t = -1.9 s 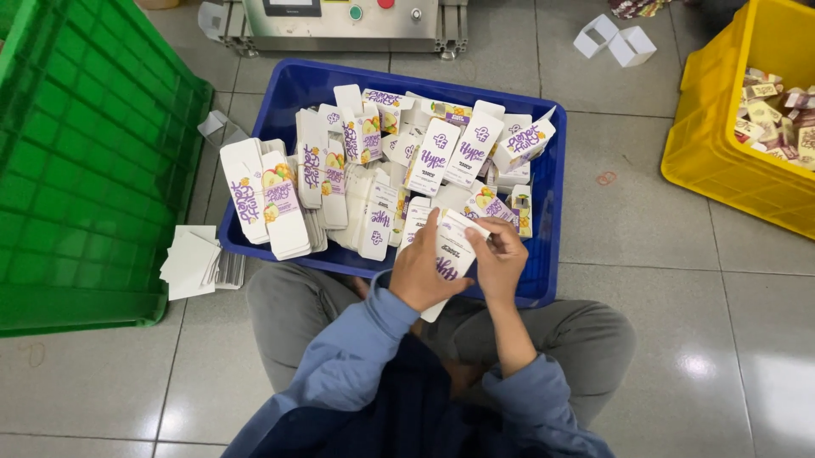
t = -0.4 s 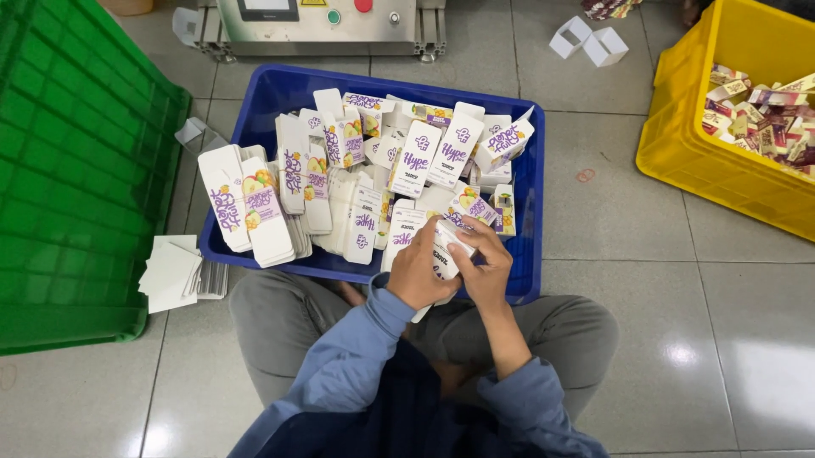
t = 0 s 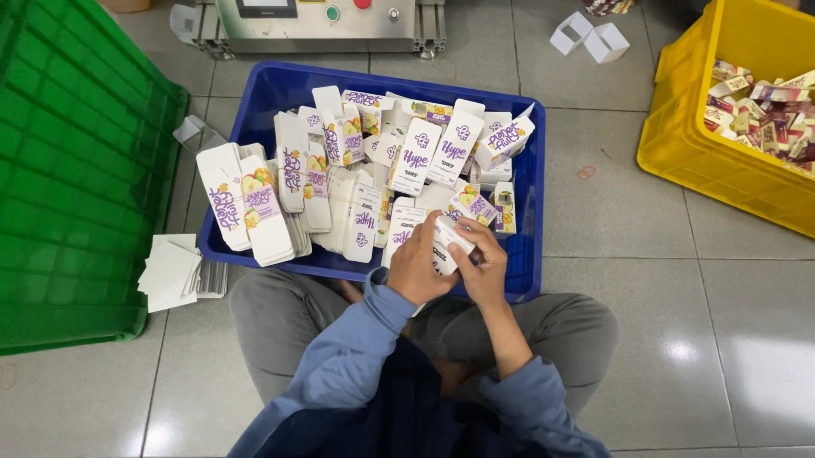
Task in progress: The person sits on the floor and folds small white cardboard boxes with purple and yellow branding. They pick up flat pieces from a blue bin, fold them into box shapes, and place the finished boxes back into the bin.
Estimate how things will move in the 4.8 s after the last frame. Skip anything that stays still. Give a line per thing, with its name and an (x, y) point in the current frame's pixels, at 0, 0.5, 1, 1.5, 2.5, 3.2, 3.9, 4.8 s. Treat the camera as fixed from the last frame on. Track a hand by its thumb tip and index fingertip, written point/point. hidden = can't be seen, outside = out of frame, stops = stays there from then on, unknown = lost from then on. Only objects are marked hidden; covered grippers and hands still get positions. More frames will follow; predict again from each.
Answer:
white and purple Hype carton: (443, 252) (442, 244) (416, 210) (362, 189) (387, 186) stops
white and purple Hype carton: (402, 232) (402, 232) (402, 232) (423, 240) (450, 237) (471, 245) (555, 218) (545, 231)
left hand: (456, 272)/(438, 210) (442, 270)/(417, 229) (386, 213)/(383, 237) (335, 209)/(326, 198) (414, 224)/(402, 222) (417, 215)/(423, 216) (444, 225)/(423, 204) (438, 234)/(425, 202)
right hand: (449, 245)/(455, 229) (474, 229)/(481, 225) (468, 234)/(464, 222) (416, 249)/(450, 229) (449, 231)/(449, 218) (444, 233)/(453, 213) (460, 228)/(464, 224) (452, 235)/(461, 217)

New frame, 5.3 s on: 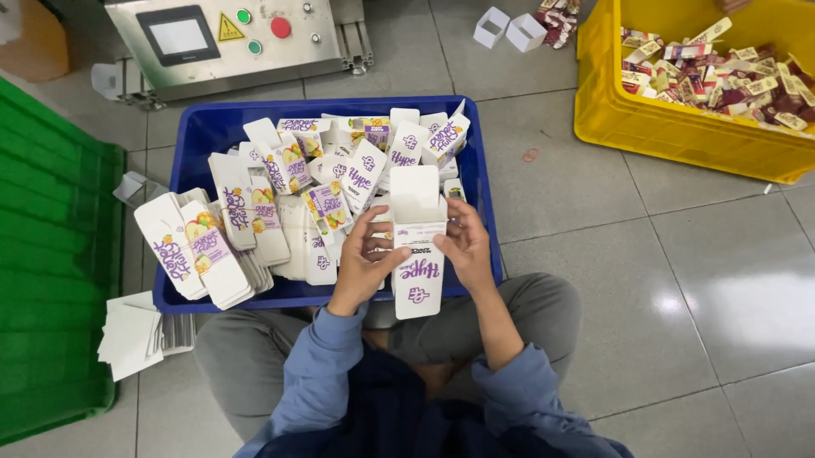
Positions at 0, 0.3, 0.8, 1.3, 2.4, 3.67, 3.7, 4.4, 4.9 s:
white and purple Hype carton: (418, 244) (427, 249) (431, 278) (423, 277) (401, 257) (403, 261) stops
left hand: (409, 252)/(385, 208) (418, 262)/(397, 211) (422, 280)/(418, 254) (409, 266)/(407, 254) (430, 288)/(383, 222) (405, 289)/(395, 232) stops
right hand: (433, 237)/(448, 201) (443, 244)/(450, 209) (445, 257)/(445, 255) (435, 255)/(441, 247) (418, 239)/(429, 233) (422, 241)/(415, 226) (422, 241)/(413, 226) (425, 245)/(409, 230) (412, 256)/(403, 233)

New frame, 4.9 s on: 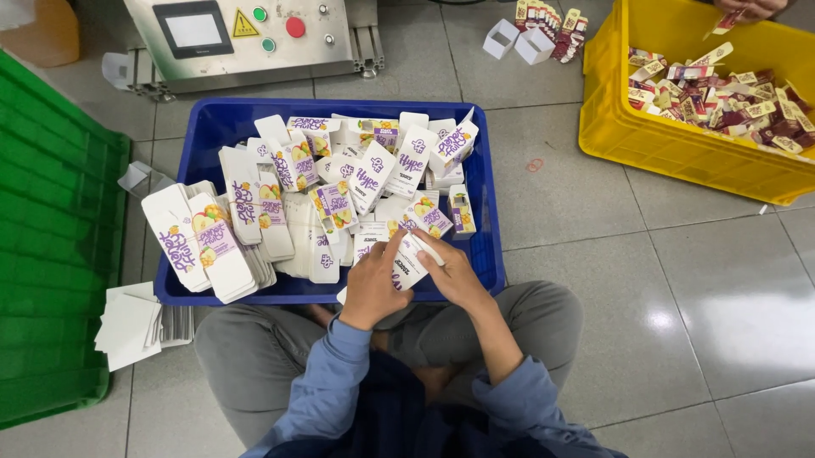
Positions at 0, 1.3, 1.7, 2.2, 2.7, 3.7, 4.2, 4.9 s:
white and purple Hype carton: (407, 262) (408, 257) (407, 256) (407, 256) (405, 255) (407, 252) (413, 257) (428, 283)
left hand: (408, 290)/(402, 229) (413, 286)/(399, 224) (413, 286)/(399, 223) (412, 284)/(398, 221) (412, 282)/(397, 219) (425, 270)/(392, 221) (437, 277)/(403, 225) (447, 293)/(430, 254)
right hand: (420, 254)/(412, 231) (422, 247)/(426, 237) (419, 246)/(424, 240) (421, 246)/(428, 233) (417, 246)/(421, 236) (432, 245)/(428, 234) (430, 257)/(431, 240) (431, 261)/(433, 253)

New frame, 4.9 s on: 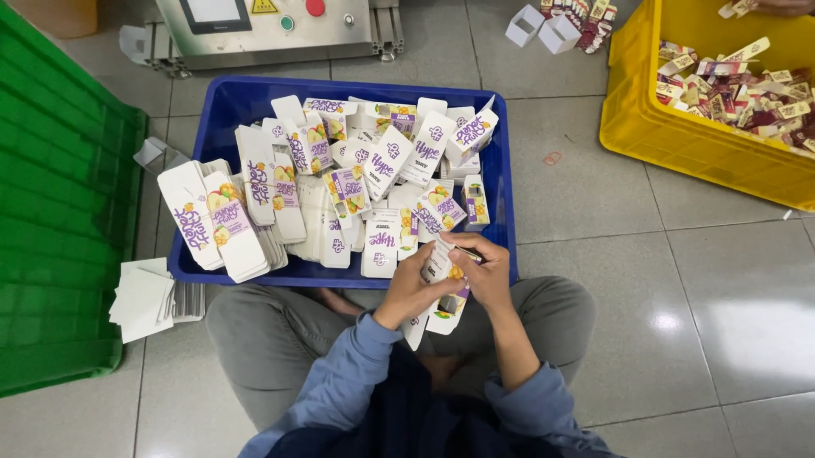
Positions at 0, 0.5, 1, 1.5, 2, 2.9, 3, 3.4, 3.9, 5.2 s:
white and purple Hype carton: (442, 274) (439, 255) (433, 254) (428, 255) (430, 253) (433, 252) (433, 252) (423, 243) (419, 259) (439, 176)
left hand: (460, 285)/(444, 244) (451, 274)/(438, 216) (437, 269)/(431, 217) (438, 272)/(431, 217) (438, 274)/(432, 218) (444, 273)/(430, 218) (444, 275)/(431, 221) (443, 264)/(416, 212) (436, 287)/(414, 216) unknown
right hand: (446, 251)/(448, 243) (463, 245)/(456, 217) (454, 243)/(444, 217) (454, 237)/(438, 224) (455, 233)/(440, 215) (439, 246)/(443, 213) (438, 246)/(442, 215) (442, 255)/(450, 224) (440, 256)/(447, 238) (448, 234)/(448, 228)

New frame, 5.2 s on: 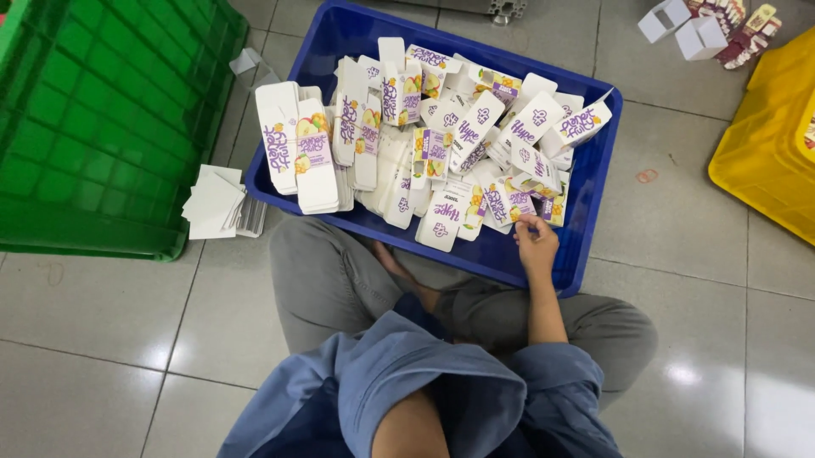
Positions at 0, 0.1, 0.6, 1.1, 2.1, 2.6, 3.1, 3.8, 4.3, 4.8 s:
white and purple Hype carton: (430, 154) (430, 154) (430, 154) (430, 154) (436, 152) (494, 72) (504, 34) (435, 76) (458, 80) (470, 94)
folded Planet Fruity box with open flap: (400, 92) (400, 92) (400, 92) (400, 92) (400, 92) (400, 92) (400, 92) (398, 75) (428, 55) (419, 83)
right hand: (519, 224)/(520, 218) (520, 224)/(522, 218) (520, 226)/(522, 218) (452, 229)/(468, 211) (415, 175)/(464, 161) (472, 96)/(498, 94) (499, 61)/(513, 55) (403, 123)/(388, 93) (416, 95)/(419, 65) (351, 99)/(398, 75)

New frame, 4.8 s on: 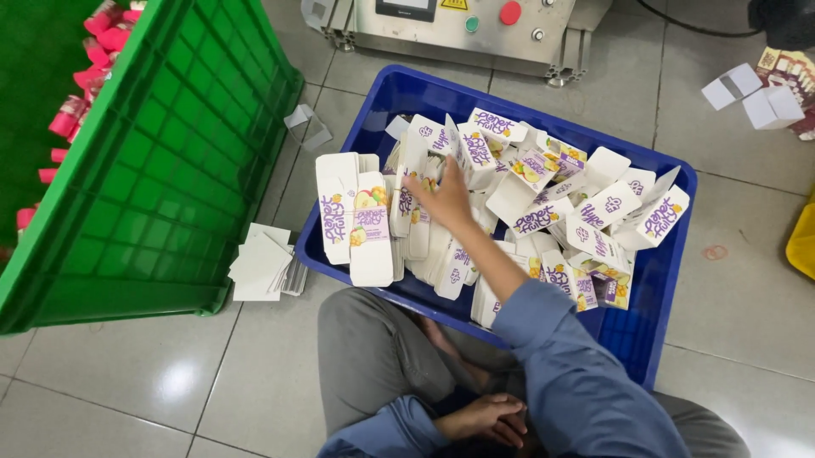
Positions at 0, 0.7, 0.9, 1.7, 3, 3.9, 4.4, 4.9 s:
stack of flat carton blanks: (410, 191) (510, 227) (489, 272) (435, 174) (412, 180) stops
left hand: (518, 405)/(523, 409) (508, 388)/(512, 381) (497, 346)/(473, 305) (424, 212)/(414, 201) (483, 297)/(466, 273) (491, 285)/(458, 265) (508, 297)/(469, 273) (504, 296)/(474, 271)
right hand: (407, 177)/(452, 151) (504, 215)/(514, 203) (461, 279)/(510, 244) (501, 286)/(533, 281) (507, 286)/(521, 282) (512, 279)/(517, 273) (504, 276)/(508, 265) (504, 281)/(506, 272)

